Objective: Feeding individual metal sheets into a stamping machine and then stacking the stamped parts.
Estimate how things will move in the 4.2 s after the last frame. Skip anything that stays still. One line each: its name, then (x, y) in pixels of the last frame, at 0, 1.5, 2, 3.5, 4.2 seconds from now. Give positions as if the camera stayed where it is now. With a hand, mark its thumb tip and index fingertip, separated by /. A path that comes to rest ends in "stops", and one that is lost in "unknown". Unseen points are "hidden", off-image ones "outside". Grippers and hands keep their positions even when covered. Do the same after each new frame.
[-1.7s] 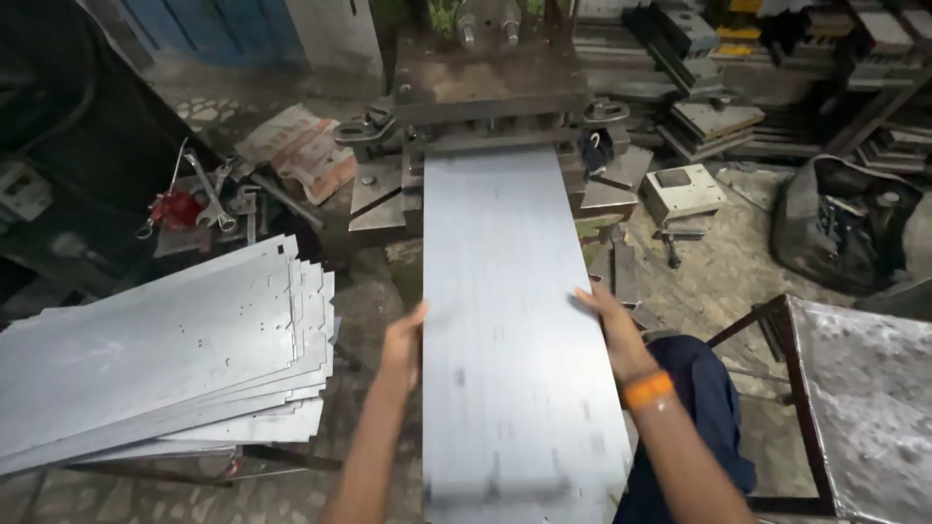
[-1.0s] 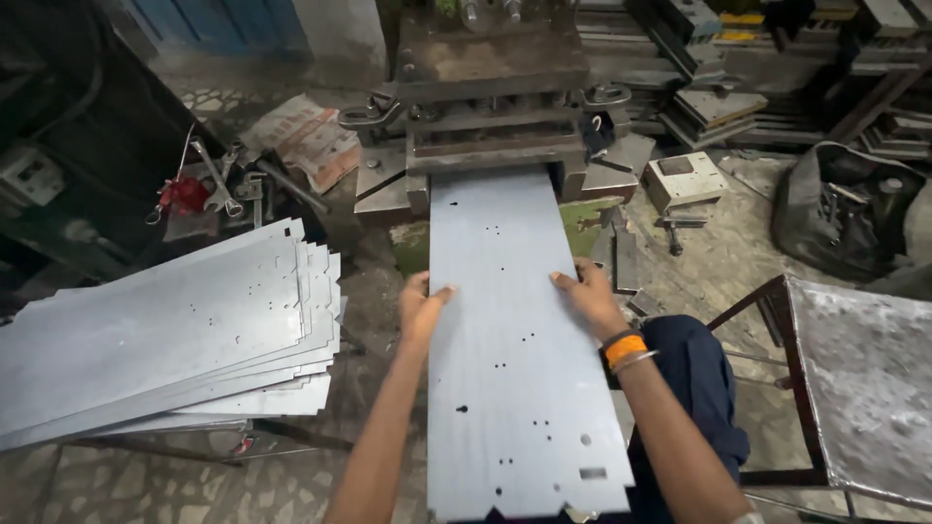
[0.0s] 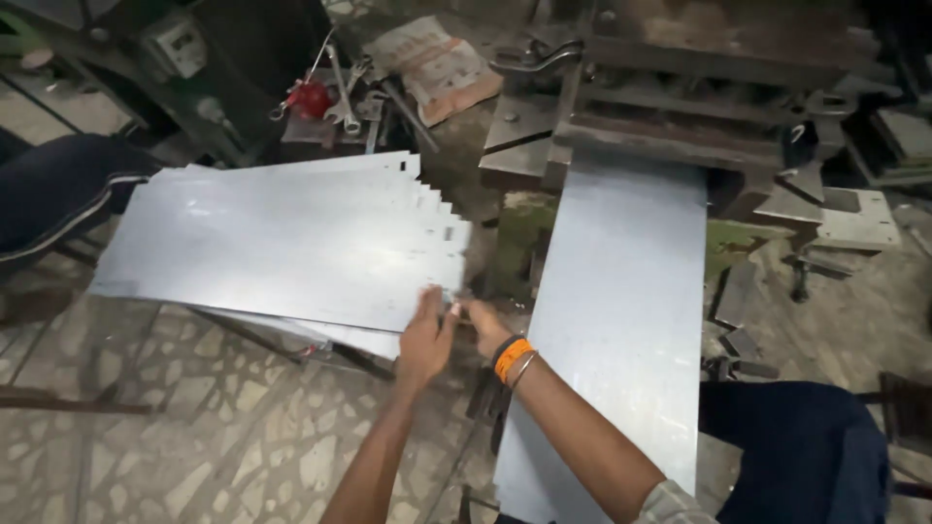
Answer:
perforated metal sheet: (291, 255) (716, 329) (706, 185) (684, 184) (680, 187)
left hand: (455, 309)/(437, 289) (608, 306)/(598, 301) (635, 181)/(619, 169) (633, 172)/(618, 159) (630, 174)/(616, 162)
right hand: (449, 301)/(455, 308) (779, 349)/(780, 333) (768, 203)/(774, 184) (761, 193)/(769, 176) (755, 195)/(765, 179)

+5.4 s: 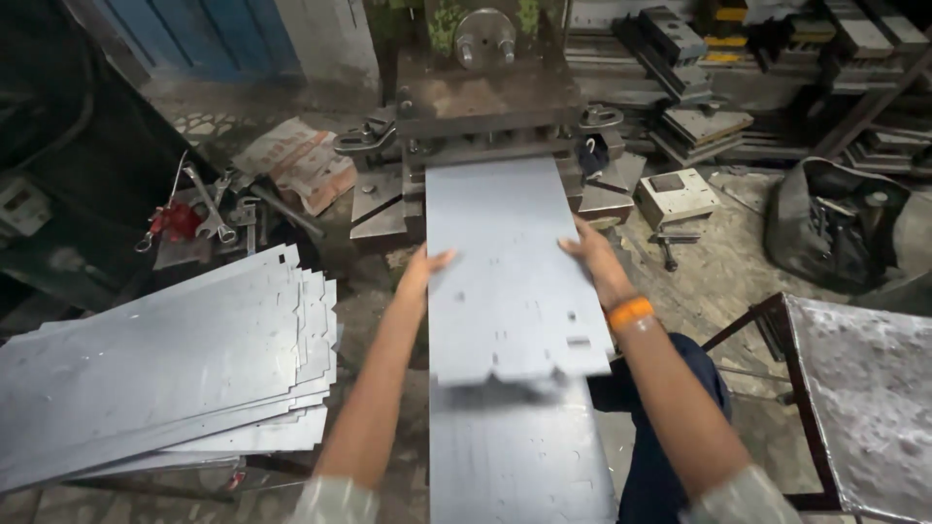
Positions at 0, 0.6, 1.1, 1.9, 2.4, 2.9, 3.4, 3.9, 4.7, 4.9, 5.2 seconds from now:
perforated metal sheet: (504, 247) (519, 402) (486, 337) stops
perforated metal sheet: (153, 357) (153, 357) (153, 357) (179, 371) (212, 378) (357, 406) (515, 338) (505, 245) (505, 224) stops
left hand: (454, 258)/(440, 241) (468, 395)/(455, 376) (390, 317)/(364, 299) (331, 344)/(309, 333) (174, 425)/(196, 418) (308, 459)/(305, 449) (469, 395)/(467, 375) (457, 249)/(442, 236) (460, 215)/(448, 208) stops
right hand: (561, 240)/(567, 220) (584, 366)/(586, 358) (532, 307)/(529, 288) (346, 355)/(350, 360) (329, 377)/(331, 381) (471, 343)/(448, 354) (594, 357)/(586, 342) (567, 228)/(569, 222) (552, 203)/(556, 195) stops

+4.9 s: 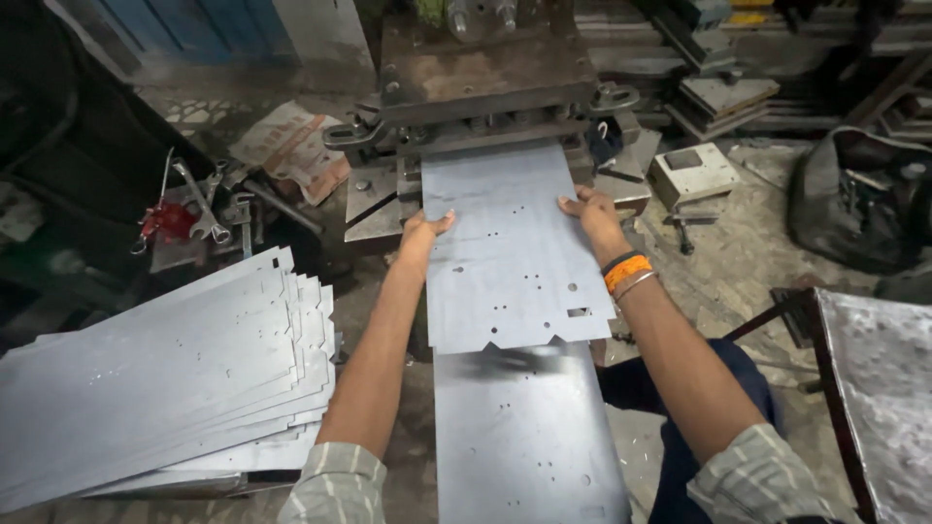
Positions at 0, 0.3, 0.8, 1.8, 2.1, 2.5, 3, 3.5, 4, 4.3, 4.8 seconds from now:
perforated metal sheet: (505, 218) (504, 216) (499, 225) (519, 389) (498, 352) stops
perforated metal sheet: (149, 371) (149, 371) (149, 371) (149, 371) (149, 371) (149, 371) (155, 382) (262, 406) (460, 362) (518, 336) (512, 254)
left hand: (453, 216)/(440, 207) (452, 214)/(439, 210) (459, 220)/(440, 223) (462, 373)/(450, 357) (362, 327)/(351, 316) (251, 345)/(213, 344) (279, 418)/(270, 398) (217, 465)/(203, 460) (404, 455)/(405, 422) (461, 381)/(464, 359) (460, 250)/(445, 234)
right hand: (557, 203)/(561, 190) (555, 203)/(564, 192) (552, 206)/(559, 197) (566, 338)/(573, 319) (557, 309)/(558, 297) (364, 360)/(356, 346) (324, 380)/(338, 380) (393, 422)/(390, 455) (550, 406)/(548, 368) (608, 377)/(602, 350) (570, 239)/(574, 221)

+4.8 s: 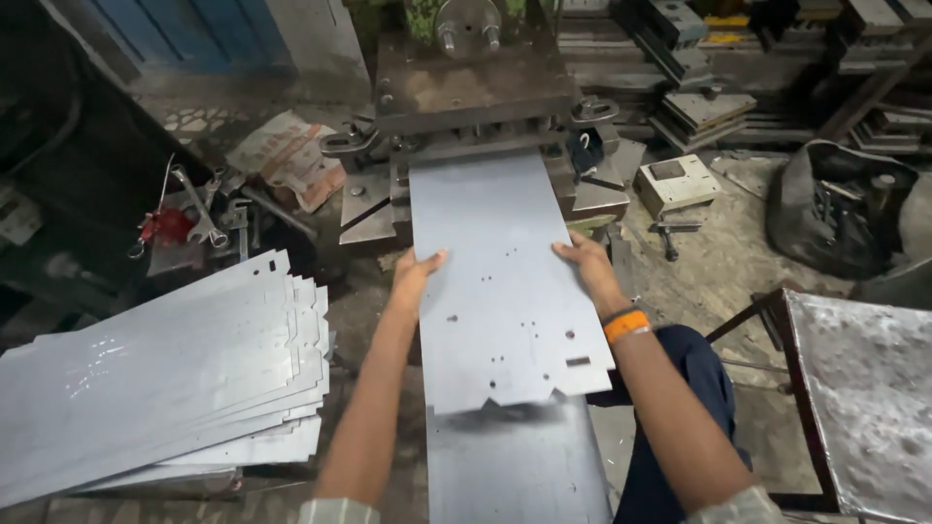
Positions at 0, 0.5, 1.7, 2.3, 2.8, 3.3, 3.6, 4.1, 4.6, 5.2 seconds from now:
perforated metal sheet: (498, 262) (489, 222) (490, 224) (495, 222) (511, 333) (499, 362) (492, 347) stops
perforated metal sheet: (146, 371) (146, 371) (146, 371) (146, 371) (146, 371) (146, 371) (146, 371) (146, 371) (166, 414) (330, 446)
left hand: (445, 257)/(432, 242) (440, 214)/(430, 208) (442, 218)/(433, 218) (447, 215)/(436, 216) (452, 385)/(437, 349) (445, 391)/(425, 365) (397, 360)/(382, 335) (289, 378)/(245, 371) (222, 473)/(191, 489) (275, 521)/(270, 504)
right hand: (550, 246)/(555, 229) (541, 207)/(543, 196) (545, 209)/(549, 200) (546, 207)/(551, 195) (576, 364)/(573, 329) (556, 359)/(559, 336) (545, 323)/(546, 304) (348, 393)/(344, 377) (322, 395)/(334, 388) (485, 389)/(454, 397)

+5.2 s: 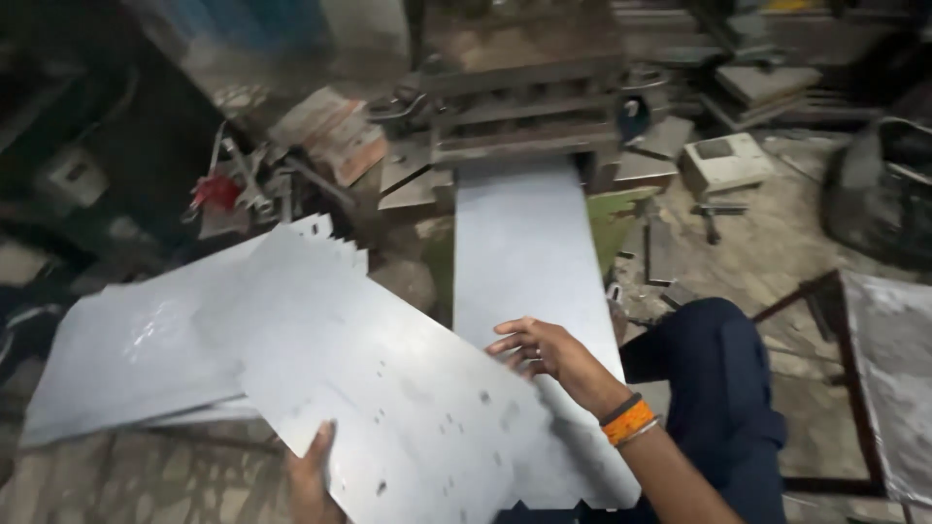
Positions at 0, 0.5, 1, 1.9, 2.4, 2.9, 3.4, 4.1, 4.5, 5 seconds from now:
perforated metal sheet: (371, 386) (546, 316) (576, 298) (548, 187) (551, 189) (548, 187) (549, 192) (552, 244) (554, 323) (542, 293)
left hand: (328, 435)/(322, 423) (492, 363)/(486, 345) (519, 336)/(522, 324) (499, 185)/(487, 179) (504, 185)/(490, 180) (493, 186)/(483, 184) (502, 187)/(491, 187) (507, 252)/(485, 247) (497, 366)/(498, 348) (487, 317)/(455, 294)
right hand: (530, 323)/(499, 332) (614, 335)/(606, 309) (658, 356)/(646, 332) (604, 183)/(607, 176) (602, 178)/(604, 171) (606, 182)/(609, 174) (605, 186)/(608, 181) (600, 254)/(616, 239) (627, 374)/(626, 344) (602, 314)/(616, 296)

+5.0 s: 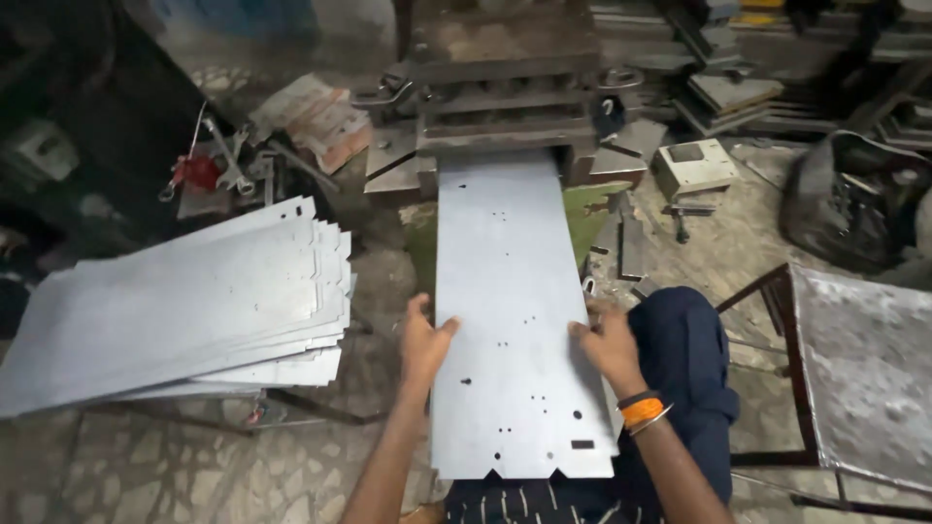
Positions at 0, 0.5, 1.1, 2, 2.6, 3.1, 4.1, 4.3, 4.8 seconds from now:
perforated metal sheet: (513, 298) (496, 211) stops
perforated metal sheet: (172, 298) (172, 298) (193, 303) (431, 317) (518, 244) (501, 170) stops
left hand: (456, 322)/(425, 298) (275, 284)/(241, 282) (311, 308)/(270, 306) (384, 352)/(377, 329) (429, 255)/(440, 251) (449, 171)/(441, 164) stops
right hand: (573, 320)/(587, 302) (392, 321)/(379, 300) (356, 295)/(365, 293) (520, 305)/(518, 290) (570, 244)/(577, 232) (549, 155)/(554, 147) stops

